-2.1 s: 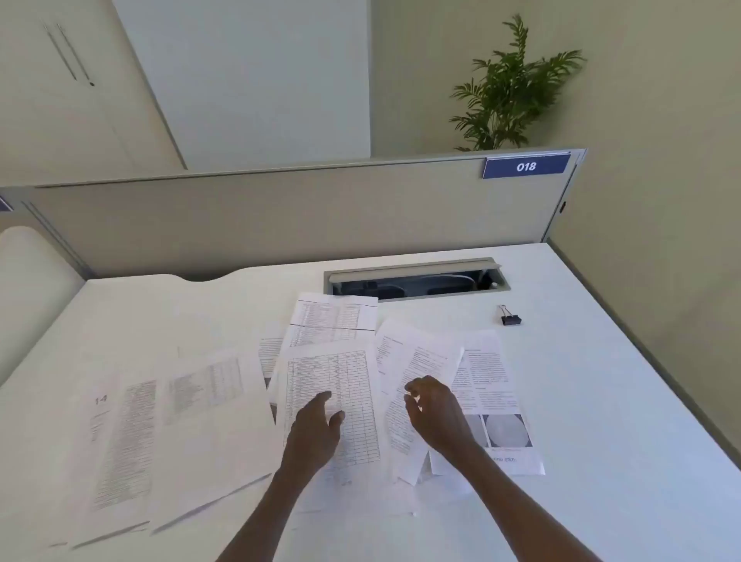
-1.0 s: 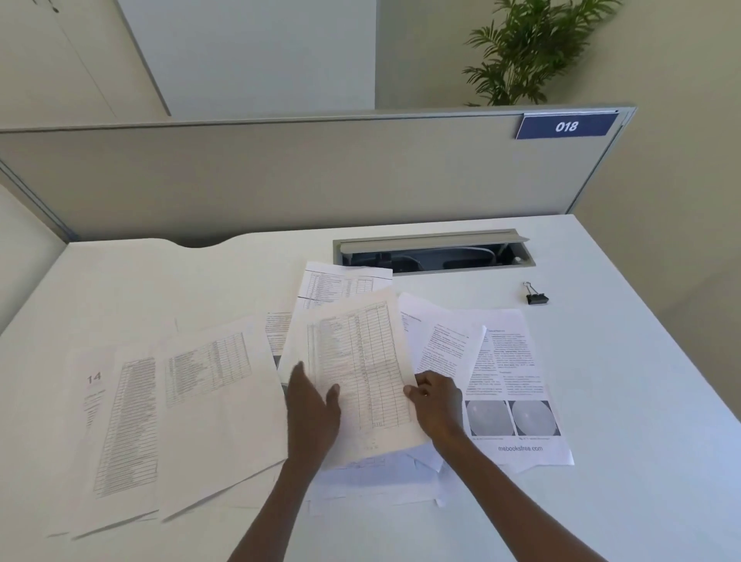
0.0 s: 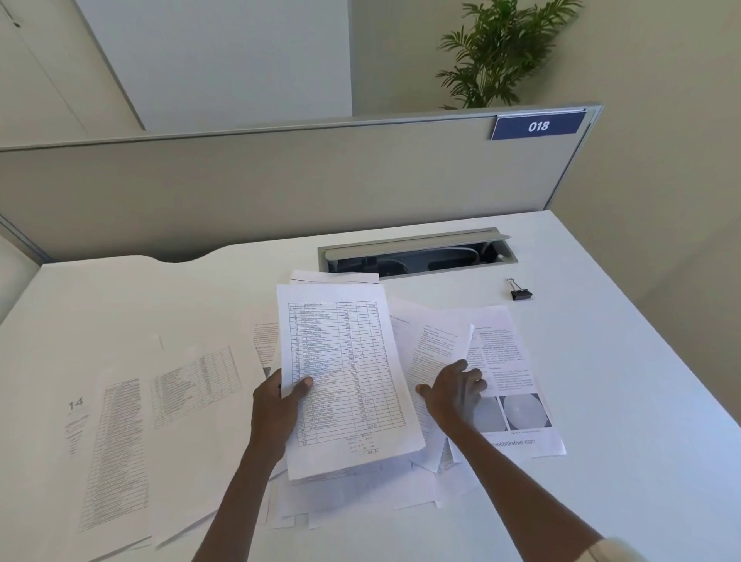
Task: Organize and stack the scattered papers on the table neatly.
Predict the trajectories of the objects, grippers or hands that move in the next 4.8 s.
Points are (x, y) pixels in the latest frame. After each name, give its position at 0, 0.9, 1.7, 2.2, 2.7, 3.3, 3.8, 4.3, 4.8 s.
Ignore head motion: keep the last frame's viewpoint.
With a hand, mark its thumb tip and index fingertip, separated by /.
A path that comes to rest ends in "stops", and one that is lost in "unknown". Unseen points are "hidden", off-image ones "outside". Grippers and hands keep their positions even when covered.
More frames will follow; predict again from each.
sheet with full-page table and handwritten notes: (346, 377) (316, 344) hidden hidden hidden hidden hidden hidden hidden
sheet with two columns of text: (434, 362) (432, 332) (386, 344) (388, 344) (373, 347) (364, 363) (356, 363) (339, 356) hidden
text sheet with two round photos: (509, 379) (509, 379) (509, 379) (509, 379) (509, 379) (488, 382) (492, 379) (447, 330) (392, 354)
left hand: (310, 379)/(307, 368) (277, 345)/(281, 364) (342, 346)/(352, 345) (342, 336)/(350, 336) (329, 351)/(333, 340) (318, 366)/(319, 356) (310, 367)/(311, 357) (311, 358)/(311, 345) (340, 349)/(348, 343)
right hand: (417, 389)/(459, 372) (469, 320)/(480, 336) (420, 326)/(426, 329) (423, 325)/(449, 304) (451, 331)/(459, 330) (491, 397)/(533, 383) (531, 378)/(531, 375) (485, 318)/(492, 327) (432, 338)/(443, 329)

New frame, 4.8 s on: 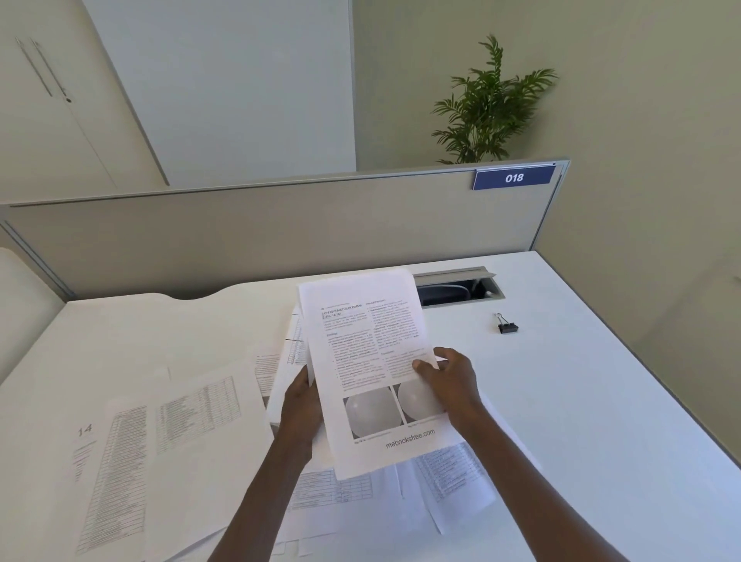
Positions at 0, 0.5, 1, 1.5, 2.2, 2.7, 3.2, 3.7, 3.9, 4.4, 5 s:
text sheet with two round photos: (373, 369) (362, 367) (335, 373) (329, 377) hidden hidden hidden hidden hidden hidden hidden
creased sheet with full-page table: (454, 466) (454, 466) (445, 430) (444, 423) (425, 345) (392, 371) (399, 383) (333, 380) (284, 380) (251, 386) (249, 396)
sheet with long annotated table: (342, 492) (342, 492) (342, 492) (342, 492) (342, 492) (342, 492) (342, 492) (342, 492) (342, 492) (339, 485) (347, 477)
left hand: (332, 371)/(339, 366) (329, 376)/(328, 365) (302, 389)/(300, 381) (303, 390)/(301, 383) (305, 383)/(304, 381) (352, 391)/(359, 384) (310, 363)/(348, 367) (300, 390)/(306, 378) (257, 387)/(264, 378) (226, 391)/(233, 379) (223, 402)/(229, 388)
right hand: (417, 363)/(428, 356) (407, 362)/(412, 369) (453, 416)/(497, 398) (462, 417)/(491, 407) (473, 325)/(481, 336) (442, 358)/(449, 365) (431, 363)/(442, 341) (395, 361)/(399, 357) (394, 379)/(403, 381) (366, 444)/(403, 424) (375, 440)/(399, 422)

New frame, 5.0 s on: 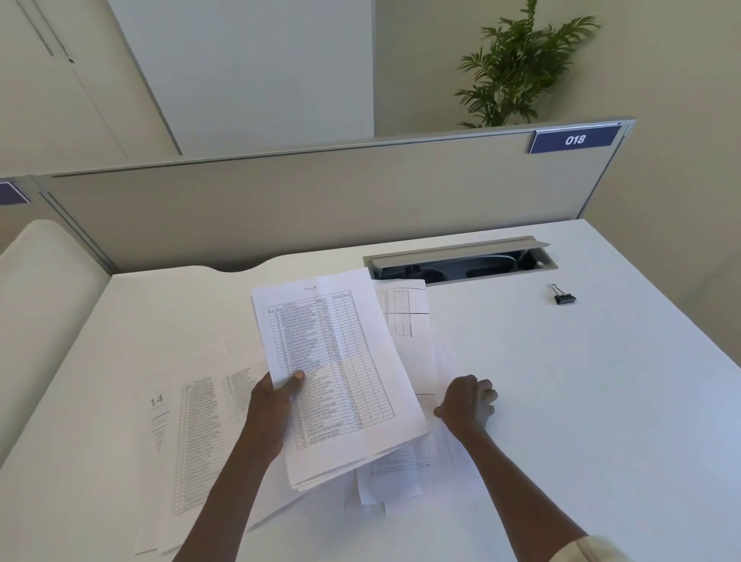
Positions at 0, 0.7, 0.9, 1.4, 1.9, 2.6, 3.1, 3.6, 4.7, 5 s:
creased sheet with full-page table: (333, 371) (337, 377) (345, 375) (362, 373) hidden hidden hidden hidden hidden hidden
sheet with long annotated table: (423, 446) (458, 426) (476, 420) (513, 359) (395, 359) (371, 379) (341, 373) (332, 371) (322, 386) (317, 393)
half-page table sheet with two dark lines: (403, 321) (403, 321) (403, 321) (403, 321) (403, 321) (403, 321) (414, 325) (422, 341) (458, 339) (421, 338)
left hand: (303, 376)/(307, 362) (308, 380)/(309, 366) (315, 376)/(316, 364) (333, 373)/(335, 362) (360, 368)/(366, 366) (342, 385)/(347, 372) (316, 383)/(318, 371) (306, 382)/(309, 370) (293, 396)/(290, 385) (304, 397)/(302, 387)
right hand: (442, 411)/(465, 393) (483, 403)/(487, 395) (511, 382)/(505, 380) (536, 334)/(541, 329) (444, 348)/(453, 341) (411, 367)/(421, 354) (428, 357)/(455, 357) (449, 377)/(469, 361) (509, 358)/(509, 354) (475, 352)/(478, 350)

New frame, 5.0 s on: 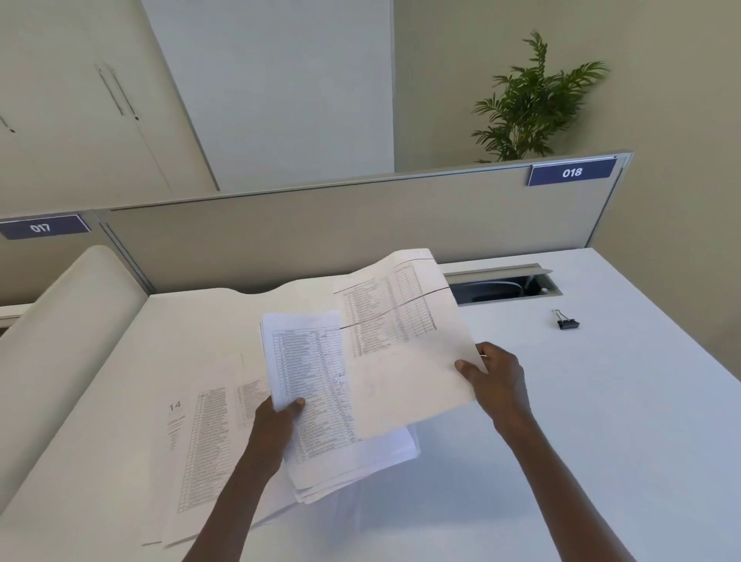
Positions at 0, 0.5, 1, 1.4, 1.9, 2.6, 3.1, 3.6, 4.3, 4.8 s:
half-page table sheet with two dark lines: (403, 344) (358, 390) (383, 398) (362, 393) (283, 376) (227, 374) (211, 384) (224, 381) hidden hidden
text sheet with four round photos: hidden hidden hidden hidden hidden (360, 390) (363, 391) (344, 341) (290, 374) (271, 382)
left hand: (303, 403)/(302, 394) (319, 406)/(327, 392) (334, 409)/(346, 396) (286, 368)/(334, 375) (288, 397)/(292, 385) (245, 397)/(248, 386) (235, 401)/(237, 390) (244, 396)/(246, 389) (253, 389)/(262, 382) (237, 373)/(247, 374)
right hand: (460, 363)/(463, 362) (417, 397)/(425, 375) (410, 391)/(420, 367) (396, 394)/(406, 365) (384, 366)/(396, 369) (379, 419)/(410, 410) (392, 412)/(404, 415) (393, 354)/(387, 356) (335, 385)/(352, 375) (309, 393)/(323, 375)

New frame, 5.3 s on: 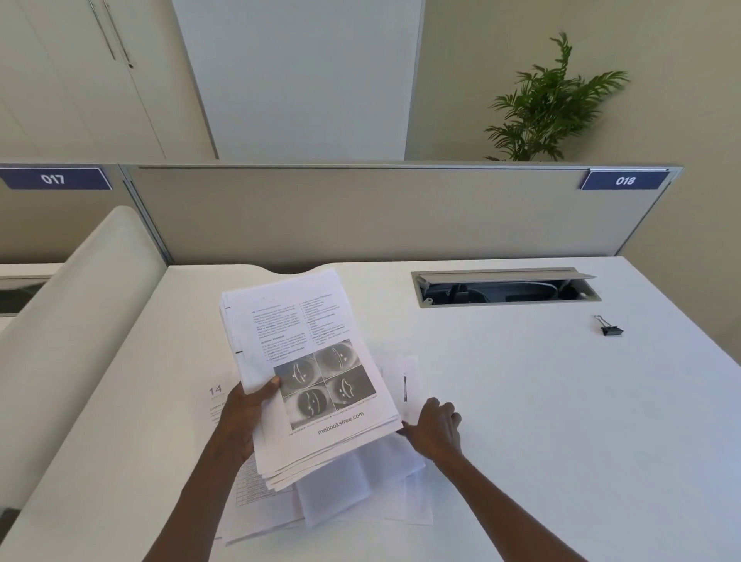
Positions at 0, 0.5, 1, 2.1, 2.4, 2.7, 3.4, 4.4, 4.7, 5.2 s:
text sheet with four round photos: (313, 369) (314, 372) (319, 375) (316, 382) (317, 378) (341, 434) hidden hidden hidden hidden
creased sheet with half-page table: hidden hidden (406, 391) (405, 360) (404, 306) (360, 337) (361, 369) (337, 380) (329, 375) (330, 378)
half-page table sheet with blue handwriting: (405, 388) (414, 399) hidden (448, 450) (448, 450) (448, 450) (448, 450) (448, 450) (423, 398) (425, 395)
left hand: (281, 382)/(283, 370) (283, 386)/(284, 373) (287, 385)/(288, 371) (288, 387)/(285, 376) (288, 383)/(284, 374) (304, 385)/(302, 374) (315, 382)/(320, 376) (304, 388)/(309, 374) (296, 386)/(300, 369) (298, 388)/(300, 372)
right hand: (391, 423)/(426, 414) (422, 424)/(445, 408) (427, 412)/(462, 402) (444, 390)/(455, 389) (433, 347)/(451, 349) (394, 367)/(409, 349) (395, 359)/(415, 358) (411, 372)/(425, 375) (415, 428)/(453, 407) (420, 434)/(456, 413)

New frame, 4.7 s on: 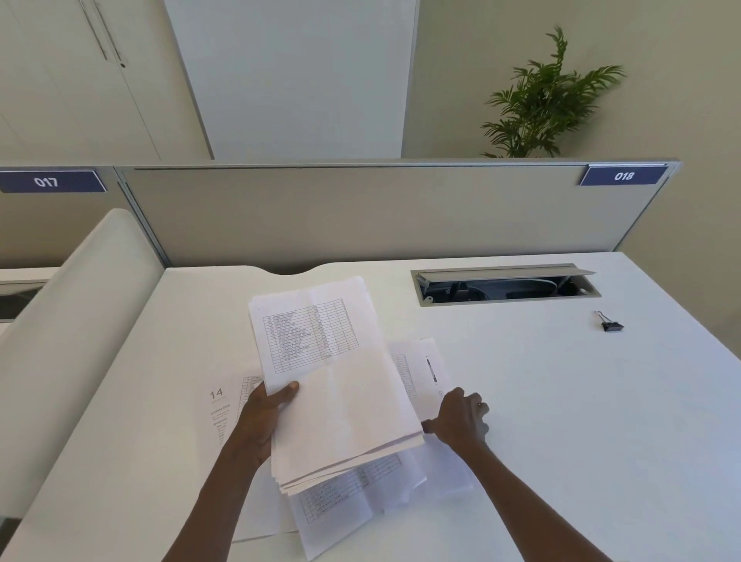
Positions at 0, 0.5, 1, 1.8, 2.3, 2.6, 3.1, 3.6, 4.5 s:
half-page table sheet with blue handwriting: (428, 400) (430, 396) (431, 402) (432, 318) (372, 375) (367, 379) (352, 371) (327, 367) (313, 379)
sheet with long printed list table: (347, 496) (347, 496) (347, 496) (347, 496) (347, 496) (347, 496) (347, 496) (369, 477) (398, 395)
left hand: (298, 388)/(302, 371) (300, 390)/(303, 374) (294, 390)/(295, 374) (306, 386)/(308, 371) (322, 381)/(332, 363) (317, 373)/(335, 365) (316, 380)/(321, 369) (293, 379)/(298, 366) (280, 389)/(283, 376)
right hand: (419, 427)/(456, 406) (424, 434)/(459, 412) (458, 408)/(464, 405) (477, 310)/(478, 310) (424, 361)/(428, 344) (408, 370)/(410, 350) (409, 354)/(405, 357) (405, 417)/(425, 403) (421, 418)/(428, 412)

